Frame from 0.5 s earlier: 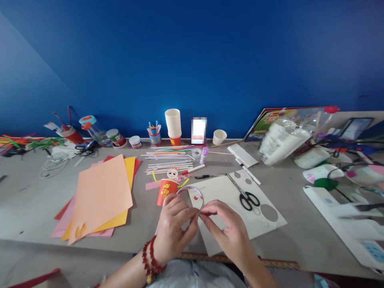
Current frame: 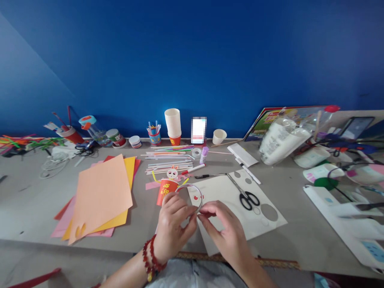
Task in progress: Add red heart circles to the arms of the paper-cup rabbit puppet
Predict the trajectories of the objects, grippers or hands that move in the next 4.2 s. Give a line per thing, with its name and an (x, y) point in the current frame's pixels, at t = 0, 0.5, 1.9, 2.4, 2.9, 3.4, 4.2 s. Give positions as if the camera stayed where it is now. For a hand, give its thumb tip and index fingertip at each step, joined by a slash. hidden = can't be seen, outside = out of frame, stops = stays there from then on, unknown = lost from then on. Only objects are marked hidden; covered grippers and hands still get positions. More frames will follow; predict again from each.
thin tape roll: (188, 201) (190, 202) (194, 209) (192, 213) (200, 224) stops
paper circle with red heart: (202, 197) (202, 197) (202, 197) (202, 197) (203, 197) (207, 204) (201, 214)
left hand: (193, 213)/(199, 213) (194, 215)/(201, 215) (199, 220)/(205, 221) (193, 219)/(196, 228) (201, 236)/(206, 231) (200, 215)/(201, 203) (199, 222)/(200, 209)
right hand: (204, 213)/(202, 216) (205, 214)/(204, 219) (211, 223)/(203, 219) (215, 230)/(212, 234) (208, 201)/(198, 193) (211, 203)/(205, 192) (204, 214)/(207, 218)

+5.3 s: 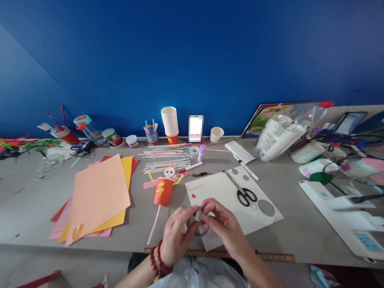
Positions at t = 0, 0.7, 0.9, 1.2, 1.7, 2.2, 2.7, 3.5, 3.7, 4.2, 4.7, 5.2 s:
thin tape roll: (197, 222) (196, 221) (196, 221) (196, 221) (198, 221) (199, 220) (194, 212) (193, 212) (194, 214) (193, 214) (228, 168) (229, 161)
paper circle with red heart: (199, 215) (195, 212) (195, 212) (200, 210) (210, 202) (213, 199) (213, 201) (213, 201) (213, 201) (213, 201) (213, 201) hidden
left hand: (196, 223)/(198, 209) (194, 214)/(193, 216) (192, 213)/(192, 218) (191, 212)/(192, 217) (194, 213)/(197, 204) (193, 233)/(197, 236) (195, 226)/(199, 227) (195, 227)/(198, 228) (197, 224)/(200, 226) (190, 215)/(191, 225) (199, 222)/(205, 211) (199, 219)/(201, 223)
right hand: (204, 215)/(205, 218) (200, 215)/(198, 217) (201, 215)/(196, 218) (205, 214)/(202, 205) (210, 201)/(211, 206) (219, 198)/(214, 199) (209, 222)/(205, 219) (208, 221)/(207, 219) (207, 221)/(205, 226) (215, 234)/(206, 234) (227, 172)/(225, 164) (198, 199)/(190, 194)

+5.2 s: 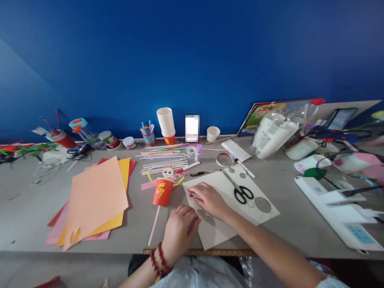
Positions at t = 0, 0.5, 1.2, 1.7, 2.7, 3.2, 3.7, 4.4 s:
paper circle with red heart: (191, 195) (194, 203) (196, 209) (196, 209) (205, 185) stops
red paper-cup rabbit puppet: (163, 193) (163, 193) (163, 193) (163, 193) (163, 193) (169, 194) (179, 203) (174, 210)
left hand: (197, 218)/(199, 222) (191, 207)/(194, 204) (194, 208)/(195, 209) (195, 209)/(194, 212) (179, 209)/(180, 208) (166, 197)/(162, 190) (174, 205)/(173, 193) (171, 206)/(174, 195)
right hand: (197, 198)/(189, 194) (201, 205)/(194, 201) (202, 208)/(200, 211) (202, 211)/(198, 213) (210, 186)/(206, 188) (215, 186)/(208, 185) (188, 203)/(189, 181) (202, 144)/(198, 146)

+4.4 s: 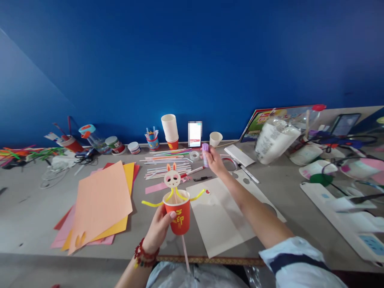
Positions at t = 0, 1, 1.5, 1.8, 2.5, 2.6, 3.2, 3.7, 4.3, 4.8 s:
red paper-cup rabbit puppet: (178, 214) (187, 214) (192, 215) (191, 214) (188, 215) (189, 218) (188, 220) (184, 216) (185, 216) (182, 214)
purple and white glue stick: (205, 158) (225, 178) (215, 194) (205, 191) (203, 201) (199, 204) (195, 208) (226, 167) (215, 154) (209, 158)
purple glue stick cap: (205, 148) (207, 170) stops
left hand: (174, 210)/(177, 199) (185, 205)/(179, 183) (193, 209)/(184, 187) (189, 207)/(185, 195) (179, 200)/(188, 200) (180, 200)/(189, 197) (181, 202)/(191, 204) (168, 198)/(178, 203) (169, 198)/(175, 199) (166, 195)/(171, 197)
right hand: (204, 149)/(200, 151) (227, 182)/(221, 173) (214, 197)/(218, 189) (206, 192)/(209, 188) (199, 203)/(200, 198) (195, 206)/(194, 199) (193, 208)/(188, 203) (231, 166)/(230, 162) (211, 157)/(215, 151) (215, 167)/(216, 165)

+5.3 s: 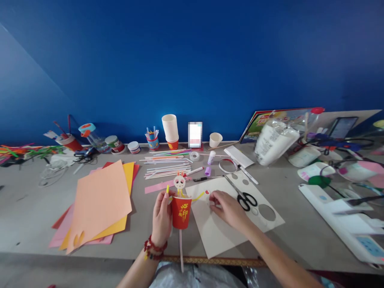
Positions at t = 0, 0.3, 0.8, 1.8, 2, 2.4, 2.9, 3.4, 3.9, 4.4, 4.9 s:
paper circle with red heart: (211, 203) (204, 196) (186, 196) (182, 195) (182, 195) (185, 196) (186, 198) (183, 199) (186, 203) (183, 204) (186, 196)
red paper-cup rabbit puppet: (181, 211) (182, 215) (185, 214) (181, 212) (177, 210) (178, 212) (181, 215) (185, 221) (190, 226) (192, 230) (189, 220)
left hand: (168, 194)/(171, 193) (174, 195)/(172, 192) (183, 199)/(185, 200) (182, 201)/(185, 201) (183, 203)/(186, 200) (185, 204)/(188, 204) (184, 203)/(186, 208) (180, 199)/(180, 201) (183, 200)/(184, 204) (183, 202)/(186, 204) (183, 200)/(181, 200)
right hand: (214, 204)/(212, 203) (203, 194)/(208, 191) (192, 198)/(191, 197) (191, 198)/(181, 196) (191, 200)/(182, 199) (194, 199)/(187, 200) (194, 201)/(190, 205) (219, 188)/(213, 187) (193, 200)/(188, 204) (187, 197)/(189, 203) (192, 192)/(194, 196)

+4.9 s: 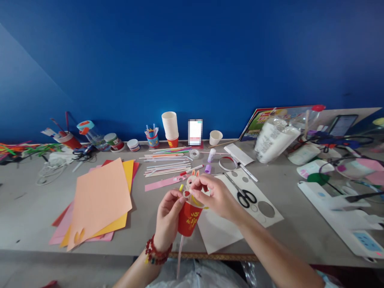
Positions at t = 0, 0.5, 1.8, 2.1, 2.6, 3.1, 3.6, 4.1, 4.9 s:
paper circle with red heart: (187, 194) (188, 197) (179, 187) (179, 187) (179, 187) (178, 188) (178, 190) (174, 188) (154, 193)
red paper-cup rabbit puppet: (189, 217) (186, 215) (189, 216) (188, 215) (188, 215) (188, 214) (187, 215) (185, 214) (182, 212)
left hand: (183, 197)/(181, 198) (182, 197)/(182, 200) (178, 191)/(179, 190) (178, 191)/(179, 191) (178, 193)/(176, 190) (177, 191)/(177, 191) (177, 193)/(178, 191) (175, 191)/(175, 191) (171, 195)/(172, 185)
right hand: (193, 189)/(194, 193) (194, 194)/(194, 196) (182, 184)/(186, 189) (182, 184)/(185, 189) (182, 185)/(184, 190) (181, 187)/(183, 187) (178, 189)/(179, 190) (193, 180)/(191, 181) (186, 211)/(188, 191)

